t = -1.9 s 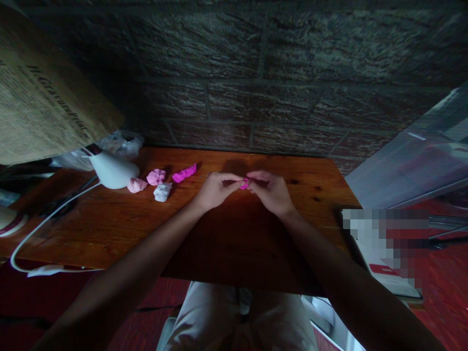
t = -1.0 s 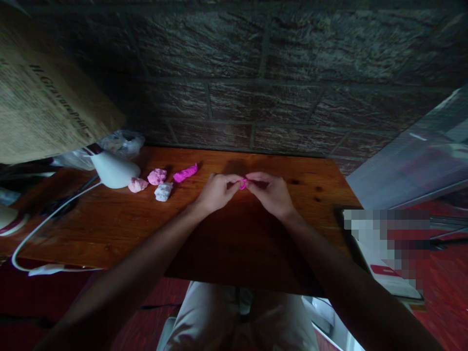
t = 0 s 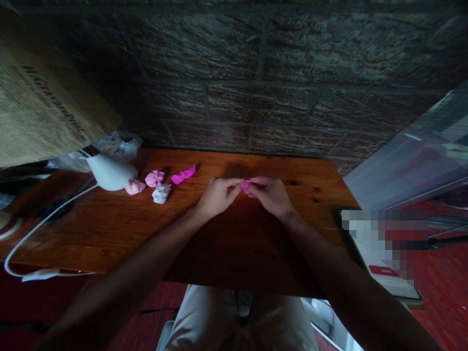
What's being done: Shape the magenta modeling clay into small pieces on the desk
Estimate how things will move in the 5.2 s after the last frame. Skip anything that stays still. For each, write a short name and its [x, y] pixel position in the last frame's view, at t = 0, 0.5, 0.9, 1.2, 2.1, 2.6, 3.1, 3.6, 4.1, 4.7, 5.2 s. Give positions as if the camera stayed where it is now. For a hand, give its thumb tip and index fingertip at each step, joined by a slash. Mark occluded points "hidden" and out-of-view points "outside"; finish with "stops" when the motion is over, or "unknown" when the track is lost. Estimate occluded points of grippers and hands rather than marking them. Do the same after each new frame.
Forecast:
small magenta clay piece: [246, 184] [247, 183] [247, 184] [245, 188] [251, 193] [251, 192] [251, 192] [251, 192] [251, 192] [244, 180] [245, 179]
long magenta clay lump: [184, 175] [184, 175] [184, 175] [184, 175] [231, 181] [235, 183] [235, 180] [208, 170] [192, 182] stops
left hand: [243, 185]/[249, 184] [244, 185]/[250, 186] [244, 185]/[248, 187] [243, 187]/[246, 192] [237, 185]/[240, 179] [243, 189]/[244, 183] [246, 188]/[245, 179] [215, 169]/[215, 167] [239, 186]/[249, 180] [246, 182]/[246, 183] [245, 180]/[247, 179]
right hand: [244, 185]/[241, 184] [244, 185]/[242, 181] [246, 184]/[241, 186] [246, 189]/[238, 185] [255, 191]/[246, 191] [247, 187]/[240, 184] [249, 183]/[245, 179] [267, 163]/[268, 163] [261, 173]/[260, 167] [255, 173]/[254, 168] [247, 177]/[245, 175]

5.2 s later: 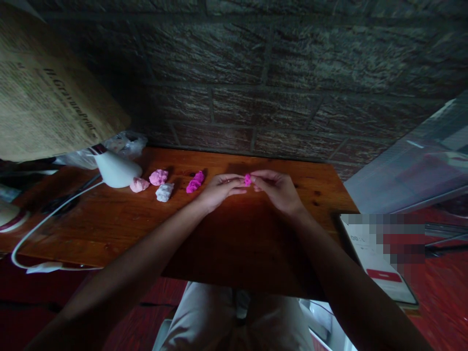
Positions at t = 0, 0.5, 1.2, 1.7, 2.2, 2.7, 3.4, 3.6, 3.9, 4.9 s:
left hand: [247, 181]/[249, 180] [249, 185]/[247, 179] [248, 186]/[247, 182] [248, 180]/[246, 178] [247, 183]/[247, 180] [248, 190]/[248, 186] [243, 184]/[244, 185] stops
right hand: [249, 179]/[247, 177] [249, 179]/[248, 177] [246, 187]/[243, 180] [244, 187]/[245, 178] [248, 185]/[245, 183] [246, 186]/[245, 183] stops

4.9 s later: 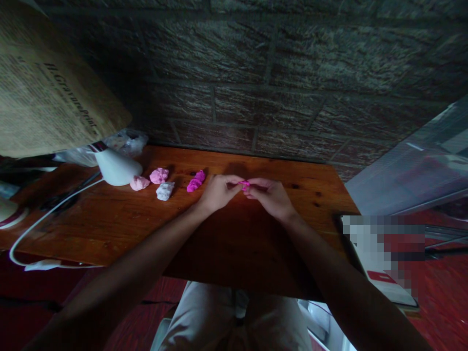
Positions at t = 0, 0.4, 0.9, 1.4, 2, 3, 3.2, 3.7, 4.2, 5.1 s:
left hand: [244, 186]/[248, 186] [243, 187]/[246, 189] [247, 184]/[250, 185] [244, 185]/[247, 190] [243, 188]/[247, 192] [249, 188]/[245, 196] [249, 189]/[244, 198] [250, 182]/[248, 190] stops

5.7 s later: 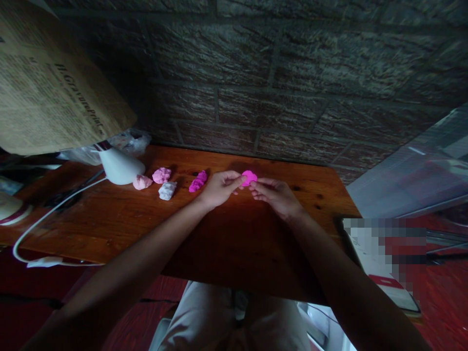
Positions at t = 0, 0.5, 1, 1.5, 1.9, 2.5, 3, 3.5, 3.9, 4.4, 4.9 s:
left hand: [250, 180]/[246, 186] [247, 182]/[245, 178] [248, 180]/[246, 176] [249, 186]/[248, 176] [248, 185]/[246, 174] [248, 181]/[247, 178] [250, 181]/[247, 180] [253, 189]/[251, 182] [254, 189]/[251, 189] [253, 186]/[250, 190] [250, 182]/[248, 188]
right hand: [249, 185]/[248, 185] [253, 179]/[251, 179] [252, 180]/[251, 178] [254, 178]/[254, 174] [247, 183]/[247, 178] [247, 186]/[248, 182] [247, 187]/[246, 179] [251, 182]/[249, 179] [249, 184]/[246, 186] stops

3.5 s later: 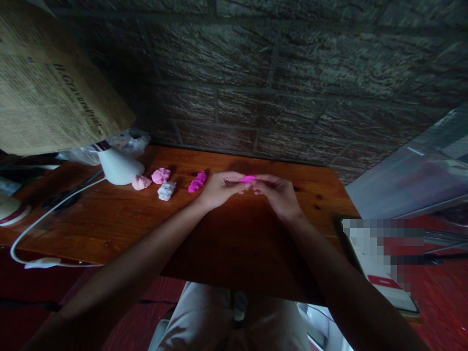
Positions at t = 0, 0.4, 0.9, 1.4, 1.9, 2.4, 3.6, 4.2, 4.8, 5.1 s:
left hand: [253, 189]/[251, 182] [254, 189]/[251, 189] [252, 186]/[249, 190] [250, 182]/[247, 188] [250, 182]/[249, 181] [251, 186]/[255, 180] [251, 186]/[250, 180] [254, 190]/[251, 181] [255, 190]/[250, 197] [255, 191]/[250, 193]
right hand: [250, 182]/[248, 179] [248, 184]/[246, 186] [251, 180]/[245, 186] [250, 181]/[245, 184] [252, 179]/[248, 182] [250, 182]/[246, 184] [251, 179]/[247, 184] [249, 180]/[246, 182] stops

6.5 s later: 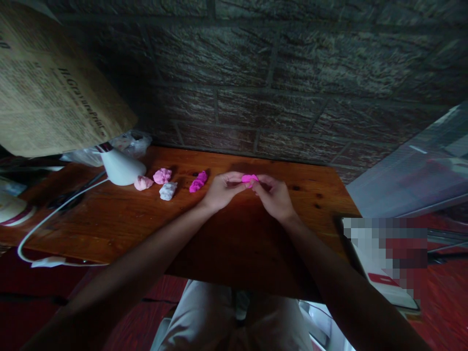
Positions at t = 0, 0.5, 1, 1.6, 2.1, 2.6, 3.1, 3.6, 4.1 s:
small magenta clay piece: [249, 178] [250, 181] [245, 181] [248, 182] [248, 187] stops
left hand: [254, 186]/[249, 179] [252, 185]/[248, 182] [246, 181]/[246, 185] [244, 180]/[249, 179] [249, 183]/[252, 185] [247, 184]/[252, 185] [248, 188]/[251, 187] stops
right hand: [250, 181]/[247, 182] [252, 182]/[248, 181] [248, 185]/[242, 180] [251, 183]/[247, 182] [247, 186]/[246, 182] [250, 186]/[245, 187] [250, 188]/[248, 178] [250, 187]/[254, 173] [249, 186]/[252, 174]

